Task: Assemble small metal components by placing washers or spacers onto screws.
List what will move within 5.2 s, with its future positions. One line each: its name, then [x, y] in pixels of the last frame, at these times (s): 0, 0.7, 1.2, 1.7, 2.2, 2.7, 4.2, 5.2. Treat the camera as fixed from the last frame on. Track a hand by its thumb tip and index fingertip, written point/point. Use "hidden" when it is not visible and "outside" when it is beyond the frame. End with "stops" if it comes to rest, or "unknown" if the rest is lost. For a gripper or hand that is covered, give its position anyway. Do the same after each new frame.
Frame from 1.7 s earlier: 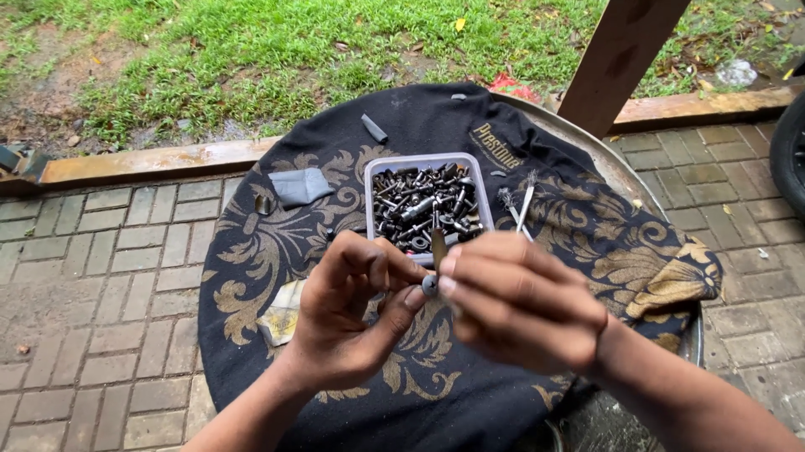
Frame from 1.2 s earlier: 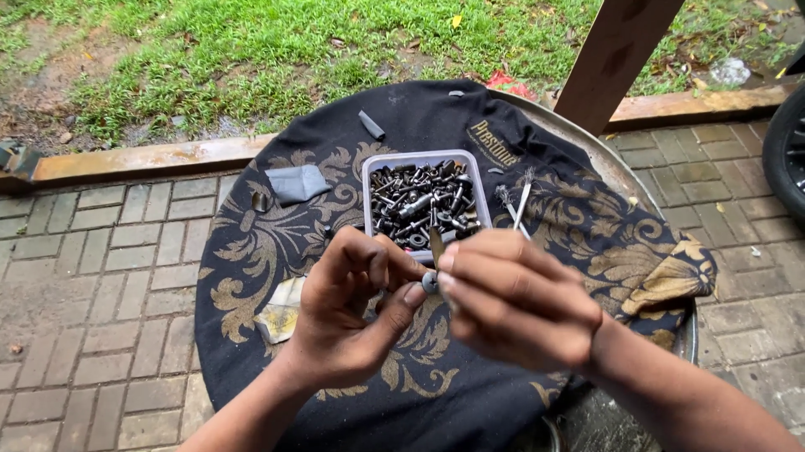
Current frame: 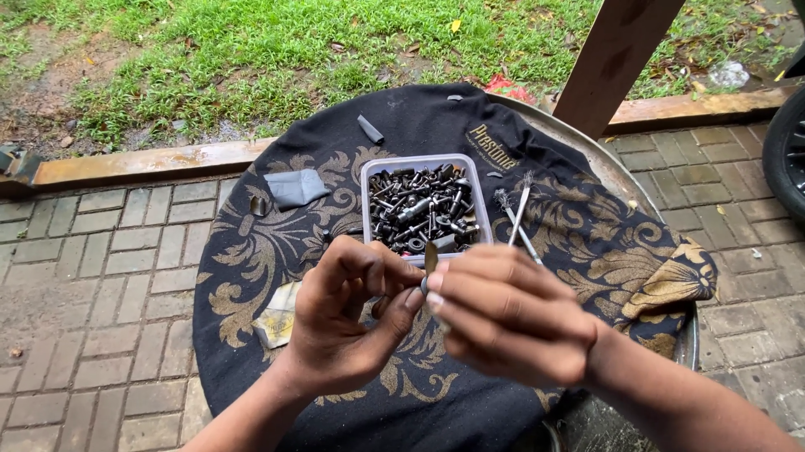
small screw with round gray head: [425, 286] [427, 285] [428, 284] [428, 286] [430, 286] hidden [435, 297] [441, 298]
folded dark sandpaper strip: [431, 264] [437, 255] [437, 252] [435, 266] [441, 254] [427, 276] [455, 295] [448, 296]
left hand: [414, 295]/[374, 292] [420, 295]/[377, 292] [418, 294]/[383, 282] [422, 295]/[381, 291] [418, 295]/[373, 291] [421, 299]/[376, 301] [422, 300]/[390, 301] [432, 305]/[391, 299]
right hand: [444, 335]/[433, 303] [445, 321]/[439, 291] [447, 309]/[440, 287] [443, 331]/[438, 306] [452, 311]/[448, 291] [449, 341]/[436, 311] [461, 315]/[455, 282] [454, 296]/[450, 282]

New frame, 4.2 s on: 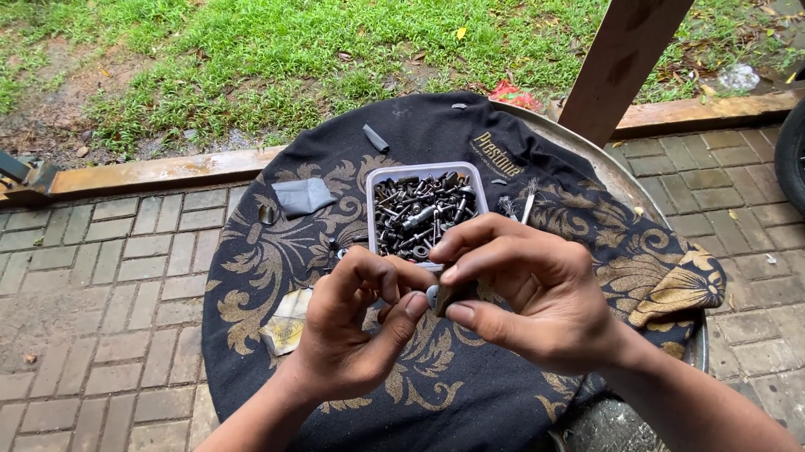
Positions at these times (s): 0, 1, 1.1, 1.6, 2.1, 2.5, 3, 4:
folded dark sandpaper strip: [450, 295] [444, 296] [444, 303] [439, 311] [443, 293] stops
left hand: [419, 300]/[387, 300] [429, 305]/[388, 299] [431, 308]/[390, 301] [431, 313]/[396, 300] [431, 307]/[400, 297] [430, 310]/[402, 301] [426, 308]/[394, 299] [414, 300]/[385, 296]
right hand: [456, 315]/[449, 282] [450, 296]/[446, 283] [448, 299]/[443, 287] [444, 309]/[441, 297] [450, 293]/[445, 282] [447, 301]/[444, 289] [445, 298]/[446, 289] [445, 299]/[442, 284]

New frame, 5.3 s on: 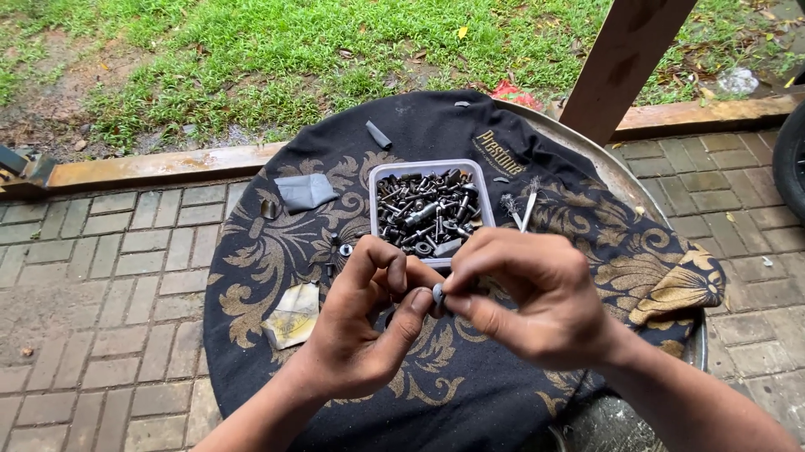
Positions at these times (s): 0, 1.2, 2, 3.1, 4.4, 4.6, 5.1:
folded dark sandpaper strip: [448, 296] [454, 289] [452, 287] [458, 301] [457, 280] [455, 286] [459, 296]
left hand: [425, 298]/[396, 294] [427, 299]/[397, 295] [424, 295]/[399, 294] [429, 302]/[405, 301] [432, 301]/[407, 300] [427, 298]/[404, 294] [434, 303]/[411, 303]
right hand: [450, 303]/[450, 292] [455, 293]/[455, 281] [454, 290]/[455, 281] [452, 309]/[452, 300] [461, 283]/[459, 271] [457, 292]/[454, 280] [453, 305]/[454, 296]

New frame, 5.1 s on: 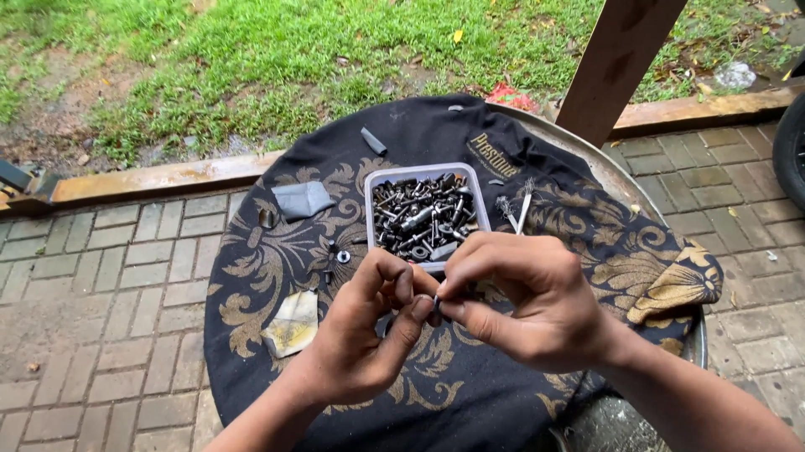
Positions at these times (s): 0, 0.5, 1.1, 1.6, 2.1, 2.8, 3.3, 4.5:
left hand: [426, 305]/[404, 306] [428, 312]/[405, 306] [432, 314]/[411, 302] [433, 321]/[413, 307] stops
right hand: [444, 307]/[445, 298] [452, 288]/[449, 276] [449, 292]/[446, 280] [445, 315]/[442, 304] [453, 295]/[450, 281] [454, 308]/[451, 297] [458, 306]/[455, 295] [460, 288]/[457, 278]

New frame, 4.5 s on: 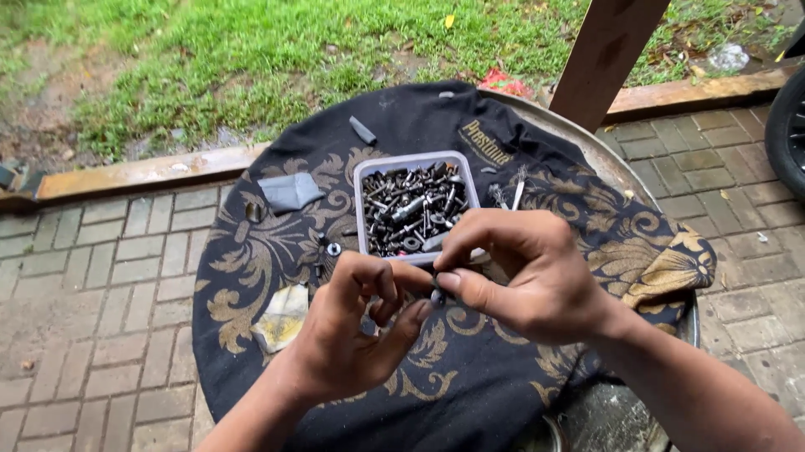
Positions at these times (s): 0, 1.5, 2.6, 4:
folded dark sandpaper strip: [440, 274] [427, 300] [425, 307] [421, 313]
right hand: [444, 279]/[442, 268] [431, 299]/[428, 288] [430, 312]/[428, 303] [424, 313]/[423, 310]

